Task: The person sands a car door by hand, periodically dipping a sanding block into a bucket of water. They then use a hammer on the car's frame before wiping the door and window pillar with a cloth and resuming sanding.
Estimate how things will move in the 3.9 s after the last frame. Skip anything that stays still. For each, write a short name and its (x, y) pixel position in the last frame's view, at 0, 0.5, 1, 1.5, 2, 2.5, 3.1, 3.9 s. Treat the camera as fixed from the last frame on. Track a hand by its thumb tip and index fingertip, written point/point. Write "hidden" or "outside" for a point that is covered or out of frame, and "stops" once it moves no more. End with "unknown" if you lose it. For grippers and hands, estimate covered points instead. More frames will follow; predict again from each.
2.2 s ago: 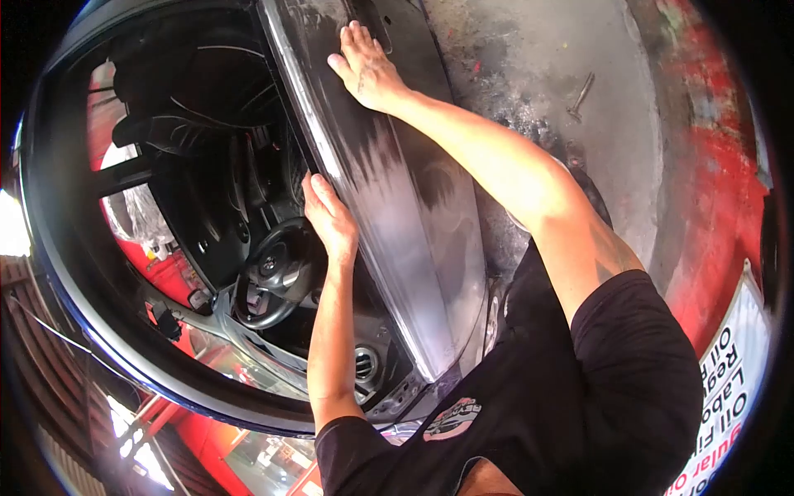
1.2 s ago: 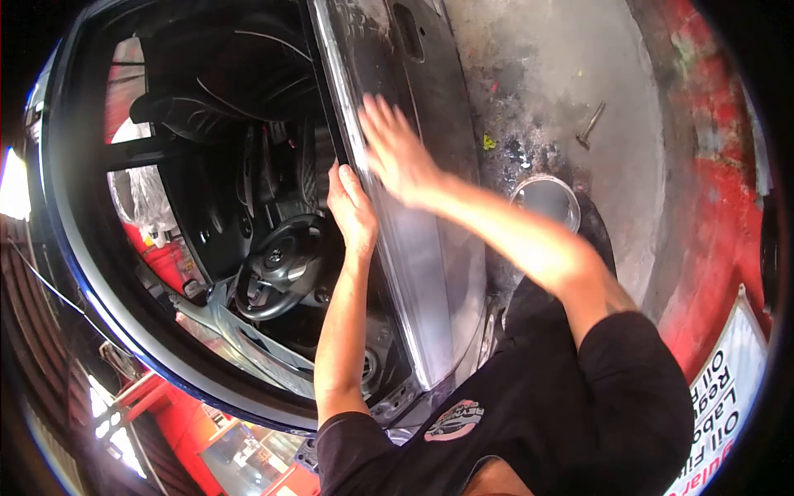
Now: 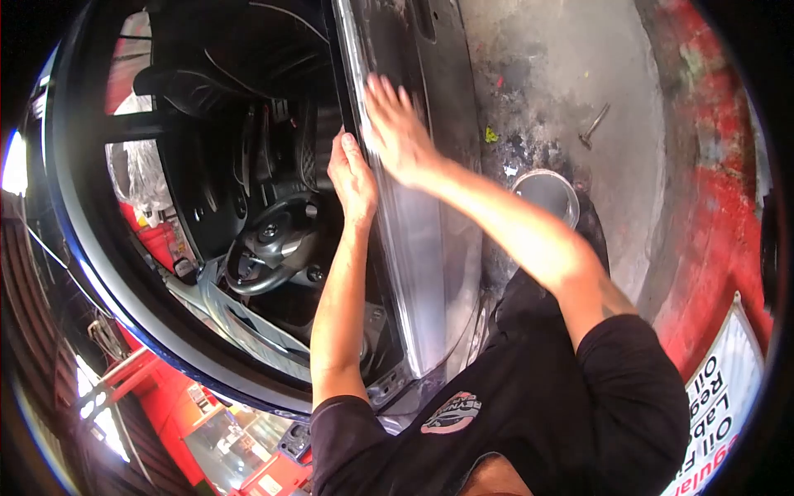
right hand: (363, 130)/(368, 90) (373, 195)/(380, 153) (375, 208)/(383, 164) (370, 186)/(377, 145) (351, 68)/(356, 37) outside (352, 26)/outside outside

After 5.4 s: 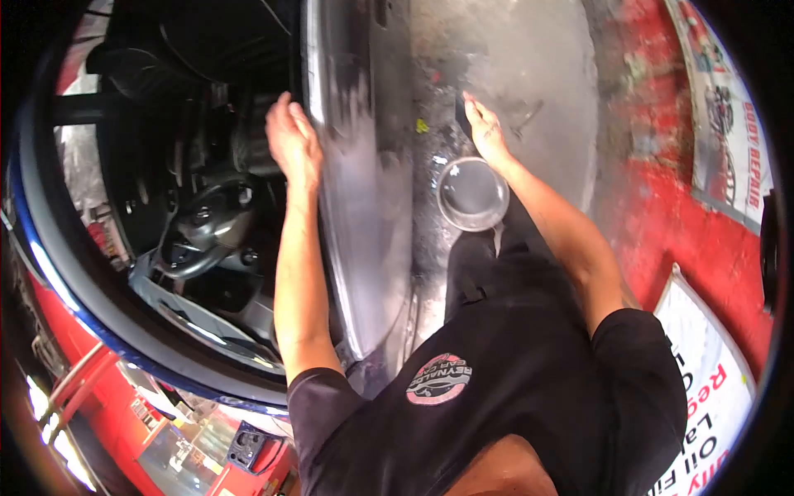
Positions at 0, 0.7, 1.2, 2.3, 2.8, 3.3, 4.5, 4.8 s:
black sanding block: (463, 117) (484, 177) hidden hidden hidden hidden hidden hidden
metal hammer: (526, 119) (526, 119) (526, 119) (524, 132) (487, 180) hidden (476, 209) (475, 219)
yellow-green wiping cloth: hidden hidden hidden hidden (477, 214) hidden (466, 189) (462, 195)
left hand: (296, 104)/(286, 95) (476, 204)/(466, 199) (481, 201)/(476, 192) (484, 209)/(482, 204) (471, 208)/(471, 202) (469, 206)/(464, 202) (472, 197)/(464, 187) (472, 201)/(460, 190)
right hand: (468, 101)/(465, 94) (479, 187)/(478, 175) (472, 190)/(471, 186) (528, 130)/(529, 127) (498, 178)/(498, 174) (471, 190)/(472, 181) (481, 196)/(477, 193) (485, 203)/(475, 199)

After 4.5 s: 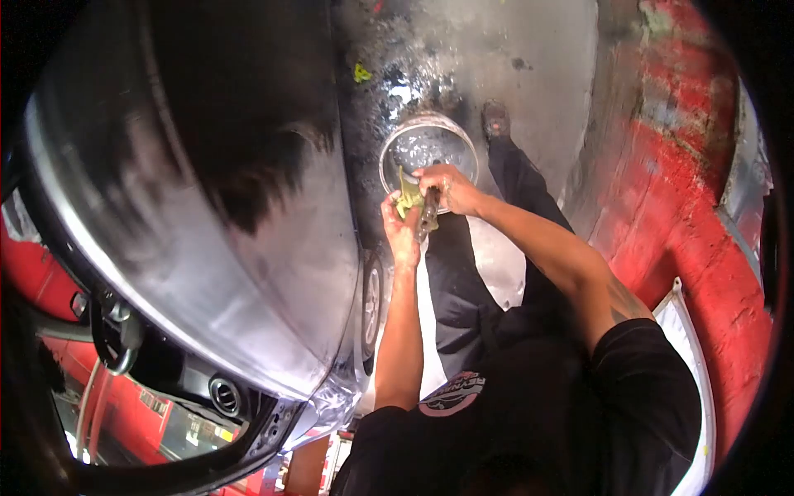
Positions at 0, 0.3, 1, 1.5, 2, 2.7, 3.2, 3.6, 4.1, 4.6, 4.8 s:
black sanding block: hidden hidden hidden (403, 289) (424, 222) (422, 232) (407, 248) (412, 251) (408, 251) (428, 257) (431, 265)
metal hammer: (428, 208) (418, 253) (391, 343) (346, 364) (331, 387) (457, 358) (436, 378) (426, 352) (431, 348) (407, 331) (397, 331)
yellow-green wiping cloth: (408, 196) (396, 223) (387, 262) (363, 284) (382, 225) (383, 235) (372, 249) (375, 251) (370, 251) (392, 252) (395, 256)
left hand: (417, 208)/(404, 193) (412, 232)/(392, 215) (411, 349)/(396, 314) (368, 368)/(353, 338) (349, 382)/(324, 378) (430, 354)/(429, 351) (422, 367)/(422, 368) (433, 351)/(430, 346) (437, 349)/(440, 346) (417, 339)/(414, 332) (406, 340)/(400, 332)
right hand: (434, 193)/(428, 191) (432, 232)/(415, 231) (422, 286)/(407, 271) (395, 305)/(383, 280) (393, 222)/(386, 210) (389, 231)/(381, 222) (381, 248)/(375, 238) (382, 250)/(375, 242) (381, 251)/(375, 244) (403, 251)/(397, 246) (408, 258)/(400, 252)

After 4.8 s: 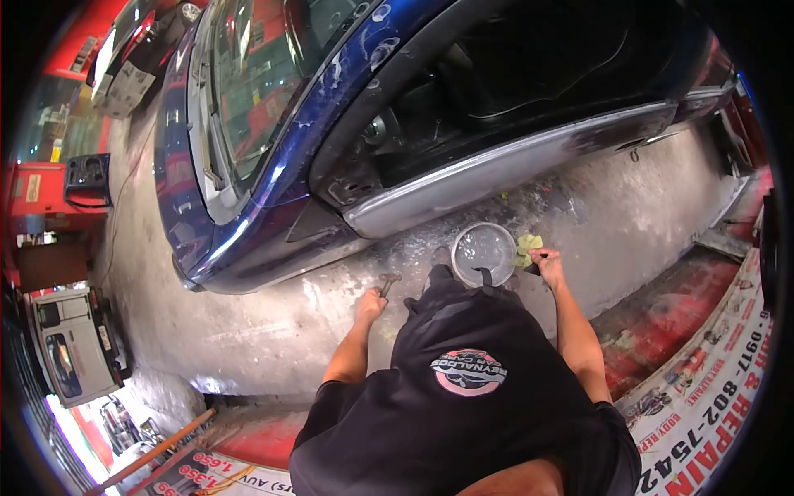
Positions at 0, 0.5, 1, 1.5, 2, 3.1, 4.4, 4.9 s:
black sanding block: (533, 268) (529, 269) (538, 255) (541, 255) (537, 255) (535, 252) (516, 265) (508, 263)
metal hammer: (386, 288) (381, 292) (394, 330) (396, 338) (332, 369) (373, 391) (191, 124) (199, 116)
yellow-green wiping cloth: (527, 249) (521, 251) (528, 240) (530, 240) (524, 244) (520, 241) (506, 246) (502, 243)
left hand: (384, 299)/(381, 292) (382, 299)/(381, 295) (397, 329)/(399, 330) (396, 334)/(400, 337) (330, 365)/(338, 361) (364, 387)/(367, 388) (195, 134)/(194, 133) (204, 124)/(199, 127)
right hand: (534, 255)/(530, 251) (525, 253)/(526, 252) (534, 242)/(531, 239) (534, 242)/(532, 239) (528, 244)/(526, 242) (524, 243)/(521, 241) (515, 250)/(512, 247) (509, 246)/(507, 245)

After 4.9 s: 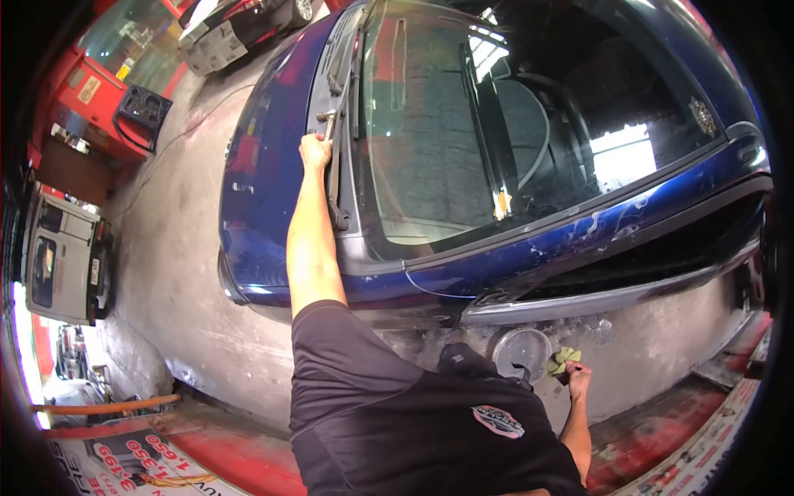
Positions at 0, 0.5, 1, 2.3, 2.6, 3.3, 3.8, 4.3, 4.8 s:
black sanding block: (563, 378) (562, 376) (563, 381) hidden (634, 396) (569, 450) (556, 455) (565, 441) (557, 438)
yellow-green wiping cloth: (563, 361) (562, 359) (562, 365) (640, 341) (653, 298) (713, 277) (702, 286) (620, 309) (483, 324)
left hand: (331, 140)/(323, 140) (331, 140)/(324, 136) (331, 127)/(325, 123) (646, 340)/(645, 334) (640, 311)/(651, 306) (706, 285)/(714, 276) (694, 292)/(697, 291) (608, 319)/(615, 316) (473, 338)/(486, 328)
right hand: (569, 365)/(567, 363) (567, 362)/(566, 361) (570, 368)/(567, 368) (655, 376)/(651, 362) (644, 396)/(641, 385) (578, 450)/(575, 447) (564, 455)/(560, 452) (573, 440)/(573, 435) (567, 434)/(566, 429)

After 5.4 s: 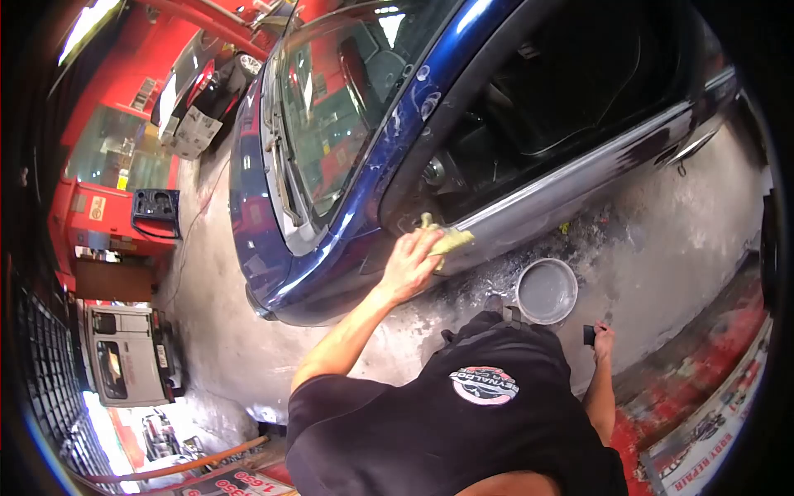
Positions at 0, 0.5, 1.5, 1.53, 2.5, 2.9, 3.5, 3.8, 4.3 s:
black sanding block: (589, 335) (599, 331) (597, 318) (596, 317) (617, 282) (658, 218) (637, 149) (648, 145) (646, 139)
yellow-green wiping cloth: (440, 241) (420, 99) (428, 259) (438, 256) (572, 211) (611, 145) (608, 130) stops
left hand: (432, 261)/(437, 250) (450, 117)/(424, 81) (429, 249)/(408, 261) (438, 246)/(419, 259) (577, 215)/(579, 203) (605, 160)/(621, 141) (611, 127)/(612, 116) stops
right hand: (596, 324)/(596, 320) (604, 319)/(604, 316) (600, 306)/(597, 301) (599, 306)/(597, 301) (632, 279)/(629, 269) (667, 219)/(663, 209) (616, 152)/(633, 144) (628, 148)/(643, 140) (621, 146)/(638, 138)

